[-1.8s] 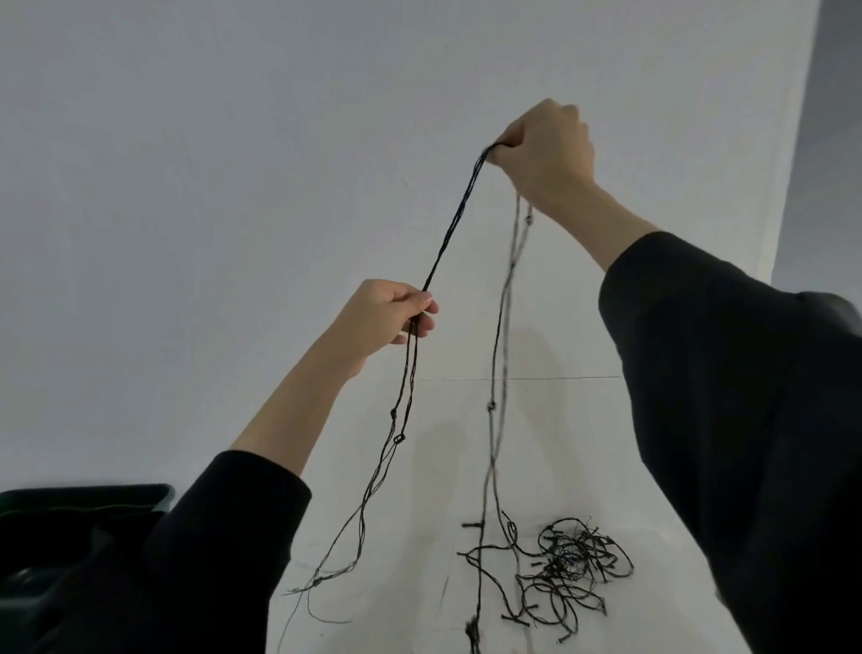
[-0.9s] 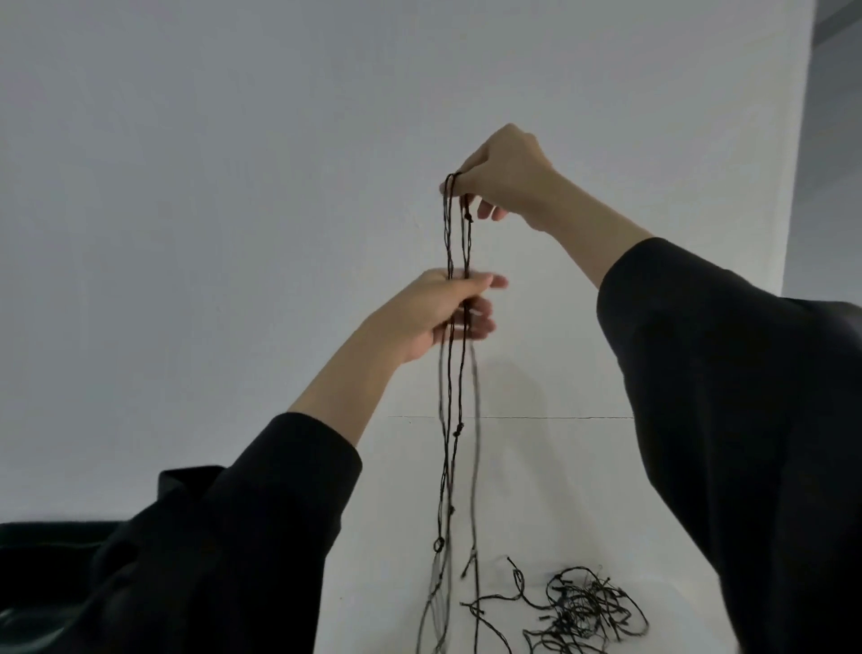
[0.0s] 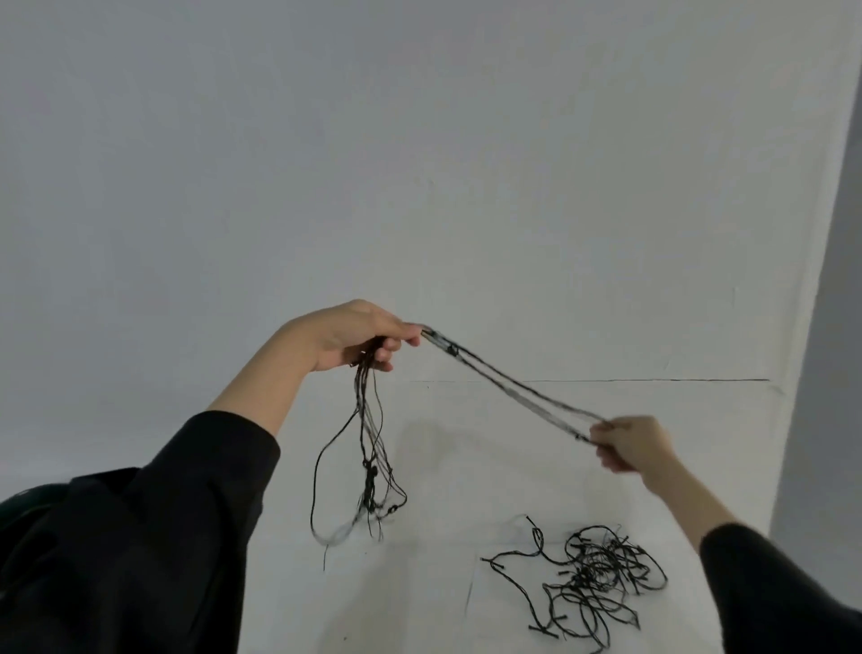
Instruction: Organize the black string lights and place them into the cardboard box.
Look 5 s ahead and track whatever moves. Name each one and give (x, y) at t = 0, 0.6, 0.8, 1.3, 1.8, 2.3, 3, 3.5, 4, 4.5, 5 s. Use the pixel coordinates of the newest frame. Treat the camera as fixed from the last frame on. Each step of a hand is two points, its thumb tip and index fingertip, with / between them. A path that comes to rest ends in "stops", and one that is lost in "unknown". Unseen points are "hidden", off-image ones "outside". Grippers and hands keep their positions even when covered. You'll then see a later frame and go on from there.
black string lights: (404, 384) (433, 453) (453, 453) (449, 425) (446, 588) outside (408, 628) (370, 634) (389, 598) (381, 634) (394, 648)
left hand: (424, 333)/(421, 347) (487, 355)/(482, 371) (487, 344)/(487, 360) (375, 381)/(386, 388) (417, 522)/(389, 482) (461, 609)/(448, 609) (425, 585)/(437, 593) (371, 563)/(388, 595) (353, 572)/(379, 531) (372, 619)/(407, 615) outside
right hand: (598, 440)/(597, 442) (423, 421)/(442, 348) (404, 432)/(417, 383) (472, 438)/(481, 468) (443, 508)/(459, 521) (412, 564)/(416, 578) (409, 609)/(398, 624) (417, 590)/(407, 554) (367, 599)/(356, 614) outside outside

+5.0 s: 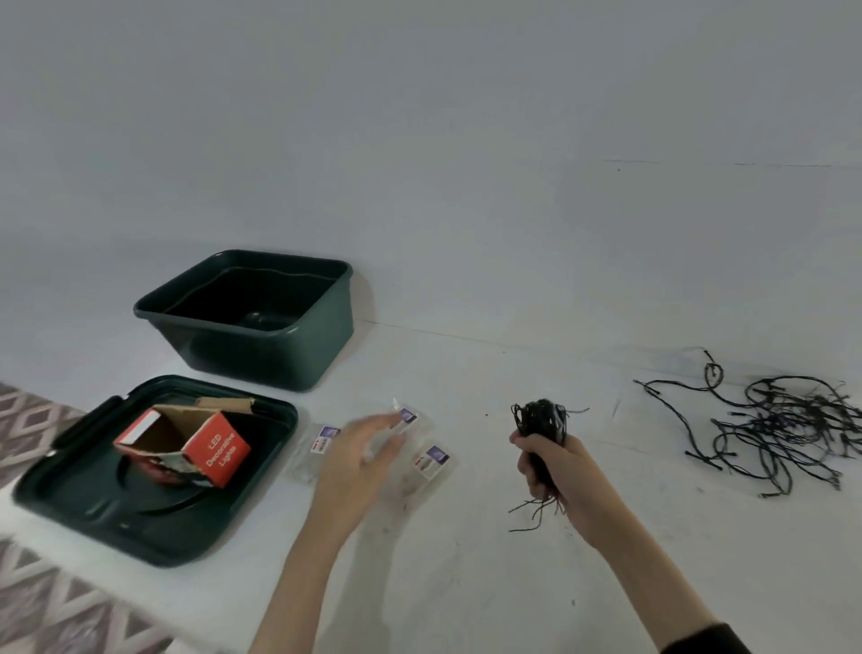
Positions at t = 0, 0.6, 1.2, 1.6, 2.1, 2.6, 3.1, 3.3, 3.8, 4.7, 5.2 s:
black string lights: (541, 434) (489, 458) (515, 450) (757, 429) (724, 533) (652, 463) (609, 528) (610, 530) (621, 531) hidden hidden
red cardboard box: (182, 442) (127, 453) (314, 364) (645, 566) (686, 561) (678, 580) (675, 552) (660, 550) (659, 552) (656, 547) (603, 450)
left hand: (403, 433)/(405, 417) (187, 453)/(144, 424) (338, 384)/(352, 352) (557, 511)/(573, 518) (615, 494)/(619, 442) (610, 559)/(620, 513) (617, 580)/(636, 539) (646, 618)/(603, 561) (634, 581)/(618, 558) (613, 549)/(619, 484) (581, 454)/(576, 401)
right hand: (518, 445)/(514, 449) (469, 463)/(479, 484) (489, 452)/(493, 464) (708, 420)/(718, 438) (673, 515)/(669, 524) (611, 464)/(602, 476) (626, 538)/(620, 543) (616, 546)/(620, 557) (632, 554)/(655, 579) (581, 529)/(614, 591) (691, 463)/(726, 429)

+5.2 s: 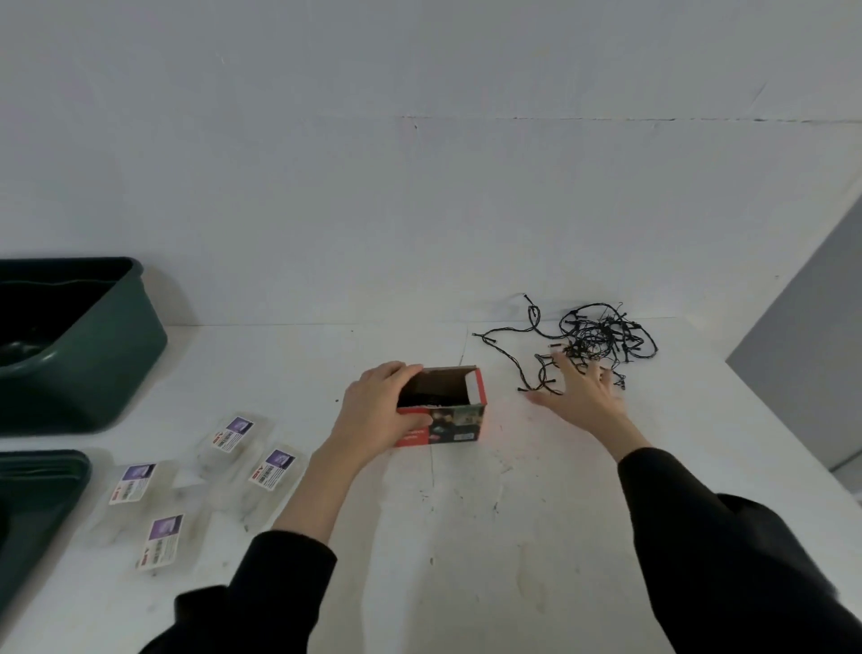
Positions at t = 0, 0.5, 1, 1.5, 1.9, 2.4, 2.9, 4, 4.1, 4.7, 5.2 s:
black string lights: (593, 340) (530, 337) (694, 142) (719, 18) outside outside outside outside outside (630, 79) (560, 6)
red cardboard box: (439, 406) (382, 372) stops
left hand: (432, 412)/(423, 361) (509, 289)/(472, 219) (510, 41)/(517, 66) outside outside outside outside outside outside outside outside
right hand: (529, 395)/(552, 358) (529, 255)/(528, 260) outside unknown

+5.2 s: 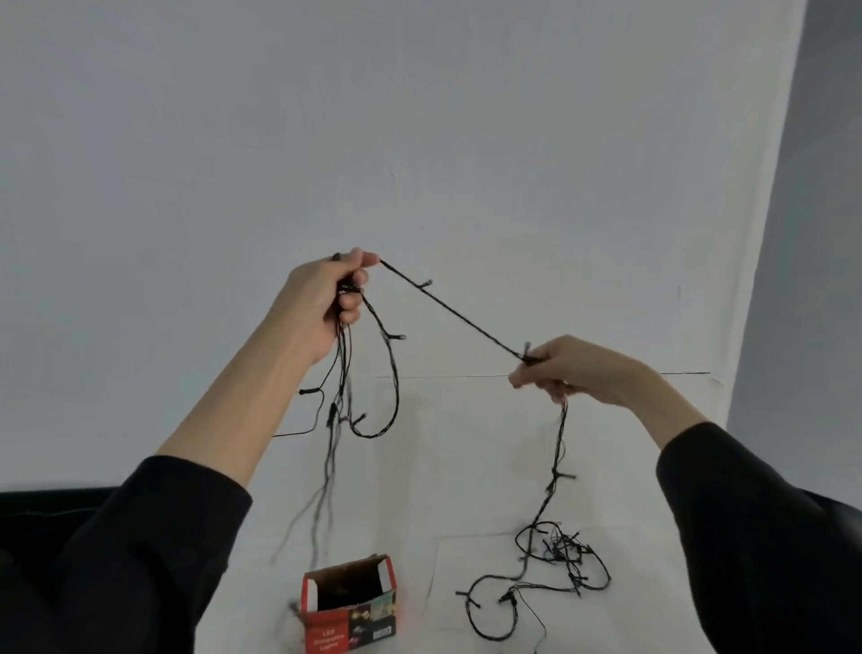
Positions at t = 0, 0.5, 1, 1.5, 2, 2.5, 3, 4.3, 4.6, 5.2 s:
black string lights: (444, 391) (440, 407) (480, 468) (388, 405) (446, 433) (465, 451) (400, 429) (408, 436) (360, 432) (459, 494)
left hand: (358, 253)/(375, 262) (386, 297)/(377, 320) (470, 276)/(482, 297) (329, 248)/(349, 259) (409, 265)/(406, 296) (462, 263)/(472, 288) (341, 239)/(360, 250) (387, 256)/(403, 263) (298, 278)/(317, 277) (476, 322)/(481, 342)
right hand: (509, 384)/(518, 389) (505, 296)/(506, 306) (489, 347)/(483, 341) (541, 442)/(551, 451) (492, 256)/(488, 278) (478, 271)/(485, 284) (543, 401)/(547, 406) (511, 433)/(513, 441) (557, 455)/(565, 466) (472, 306)/(469, 331)

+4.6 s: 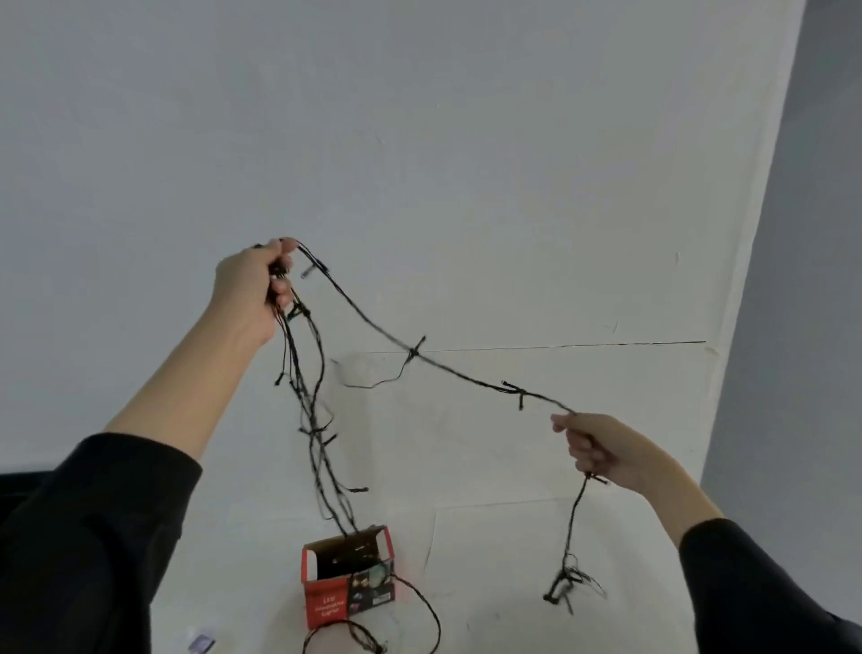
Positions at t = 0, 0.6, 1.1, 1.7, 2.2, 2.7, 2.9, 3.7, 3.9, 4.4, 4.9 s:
black string lights: (350, 405) (450, 462) (404, 433) (392, 472) (447, 540) (430, 649) outside (440, 645) (439, 648) (448, 633) (468, 625)
left hand: (280, 248)/(299, 247) (464, 289)/(470, 309) (375, 243)/(390, 252) (407, 341)/(408, 352) (475, 475)/(468, 473) (419, 583)/(427, 599) (427, 591)/(433, 602) (405, 576)/(412, 576) (411, 556)/(433, 579) (463, 575)/(463, 556) (401, 578)/(411, 606)
right hand: (549, 423)/(558, 434) (460, 273)/(458, 298) (475, 361)/(481, 382) (495, 370)/(492, 384) (481, 428)/(469, 435) (483, 585)/(471, 596) (503, 572)/(491, 586) (564, 538)/(550, 527) (540, 533)/(518, 523) (523, 505)/(512, 519) (556, 487)/(554, 489)

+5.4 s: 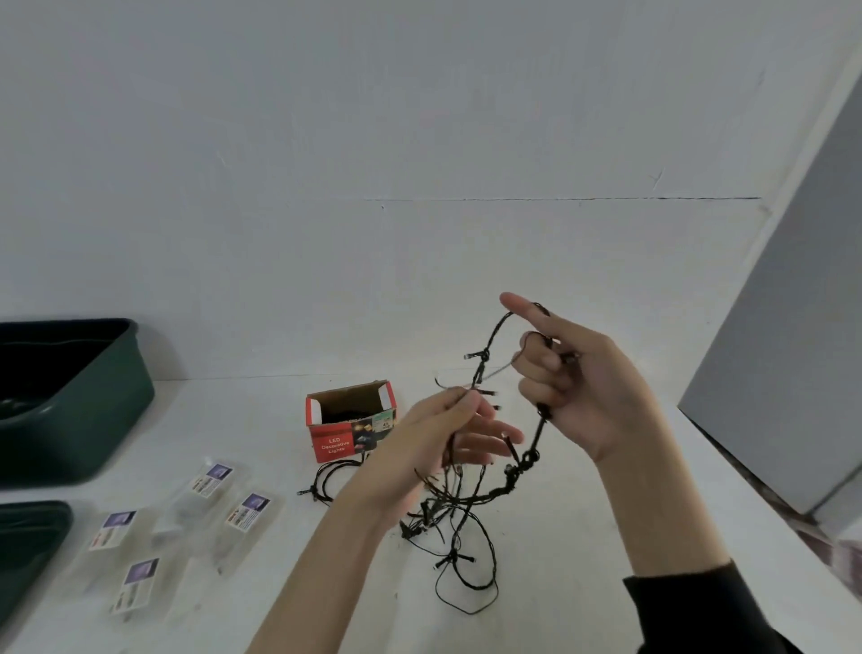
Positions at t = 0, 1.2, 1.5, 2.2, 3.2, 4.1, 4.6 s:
black string lights: (465, 485) (467, 402) (454, 317) (398, 224) (451, 205) (450, 239) (432, 268)
left hand: (481, 393)/(494, 419) (498, 174)/(493, 218) (400, 26)/(415, 83) outside outside (383, 185)/(406, 219) (398, 229)/(403, 248)
right hand: (524, 319)/(497, 302) (446, 348)/(451, 299) (463, 322)/(452, 315) (454, 347)/(484, 367) outside outside (490, 0)/(481, 1)

